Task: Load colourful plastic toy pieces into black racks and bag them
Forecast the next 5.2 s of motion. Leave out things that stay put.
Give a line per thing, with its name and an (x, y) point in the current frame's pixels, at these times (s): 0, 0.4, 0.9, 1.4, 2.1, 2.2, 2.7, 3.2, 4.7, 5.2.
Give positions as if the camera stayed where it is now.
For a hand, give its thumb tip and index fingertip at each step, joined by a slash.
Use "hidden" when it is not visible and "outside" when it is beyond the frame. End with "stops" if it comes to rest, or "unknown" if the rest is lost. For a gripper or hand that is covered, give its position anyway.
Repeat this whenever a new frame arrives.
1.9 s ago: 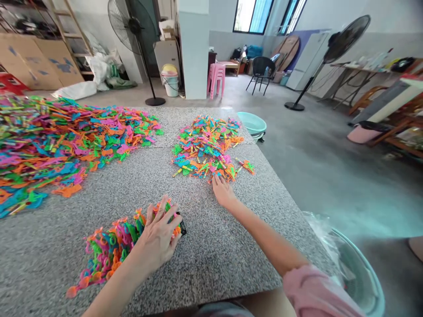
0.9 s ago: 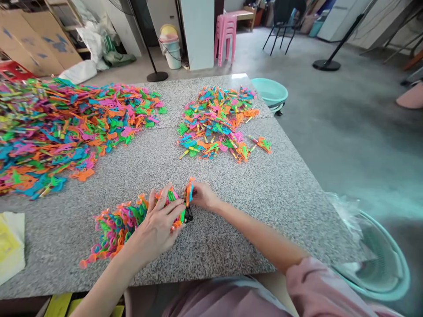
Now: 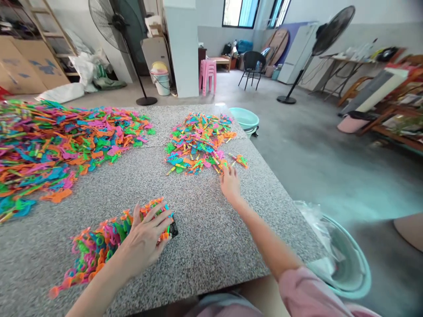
orange and green toy pieces: (223, 167) (213, 180) (188, 224) (182, 230) (181, 227) (181, 221) (180, 220) (177, 226) hidden hidden
clear plastic bag: hidden hidden hidden hidden hidden hidden hidden hidden (325, 233) (391, 313)
right hand: (216, 182)/(213, 176) (223, 176)/(217, 174) (184, 230)/(183, 227) (182, 236)/(176, 231) (183, 232)/(181, 232) (184, 229)/(184, 229) (178, 232)/(177, 234) (179, 233)/(177, 233) (318, 256)/(317, 252) (393, 292)/(379, 304)

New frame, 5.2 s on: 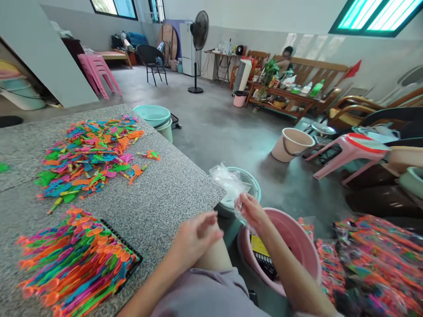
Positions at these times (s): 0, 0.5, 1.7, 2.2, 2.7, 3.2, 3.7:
black rack filled with colourful toys: (83, 264) (83, 264) hidden (106, 310) (131, 295) (113, 302) (111, 304)
clear plastic bag: (242, 207) (206, 233) hidden (70, 230) (101, 230) (90, 242) (90, 245)
left hand: (218, 237)/(216, 222) (189, 215)/(183, 228) unknown
right hand: (237, 195)/(241, 205) (227, 220)/(231, 220) unknown

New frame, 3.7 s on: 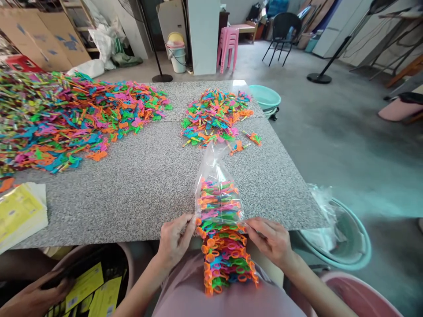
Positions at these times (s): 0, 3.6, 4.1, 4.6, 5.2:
black rack filled with colourful toys: (223, 236) outside outside hidden hidden
clear plastic bag: (217, 185) outside outside hidden hidden
black rack with yellow label: hidden (326, 310) (321, 312) (264, 253) (208, 194)
right hand: (248, 231)/(241, 230) outside outside/(330, 303) unknown

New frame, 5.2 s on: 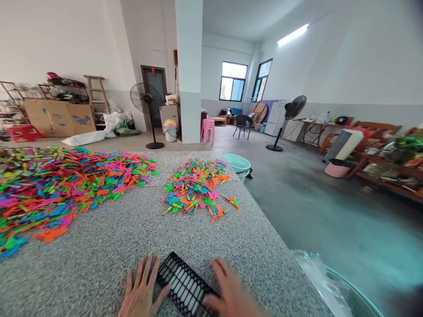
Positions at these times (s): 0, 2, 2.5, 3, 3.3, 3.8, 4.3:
black rack with yellow label: (188, 288) (245, 273) (241, 222) (238, 186) (207, 150) (200, 158) (193, 171)
small pile of colourful toy pieces: (196, 186) (196, 186) (196, 186) (196, 186) (196, 186) (199, 192) (197, 202)
right hand: (211, 293)/(214, 261) (258, 274)/(258, 262) unknown

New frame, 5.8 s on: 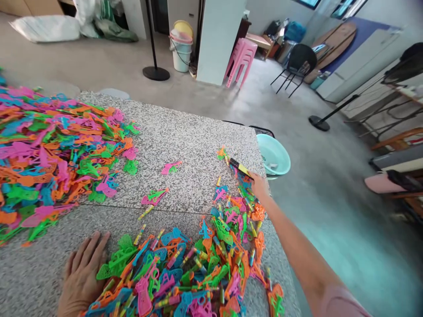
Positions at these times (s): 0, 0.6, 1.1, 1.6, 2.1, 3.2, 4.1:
black rack with yellow label: (242, 169) (205, 237) (212, 150) (161, 202) (269, 194) (191, 210) outside
small pile of colourful toy pieces: (195, 264) (181, 295) (185, 283) (177, 301) (181, 306) (182, 315) outside
left hand: (108, 258)/(106, 234) (106, 256)/(108, 232) (105, 258)/(110, 234) (104, 255)/(107, 235) (106, 253)/(106, 233) (105, 253)/(108, 235) (107, 248)/(110, 233)
right hand: (253, 181)/(248, 173) (226, 249)/(213, 236) (220, 161)/(217, 157) (182, 207)/(170, 201) (272, 215)/(266, 203) (209, 214)/(199, 208) outside

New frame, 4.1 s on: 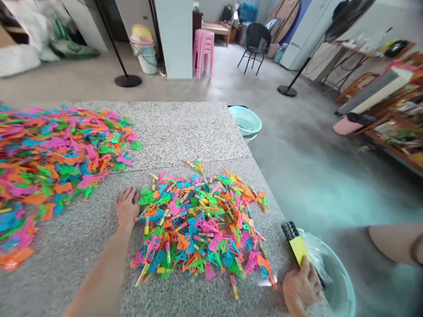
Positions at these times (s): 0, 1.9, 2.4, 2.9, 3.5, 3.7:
black rack with yellow label: (300, 251) hidden hidden (288, 244) (305, 261) (301, 274)

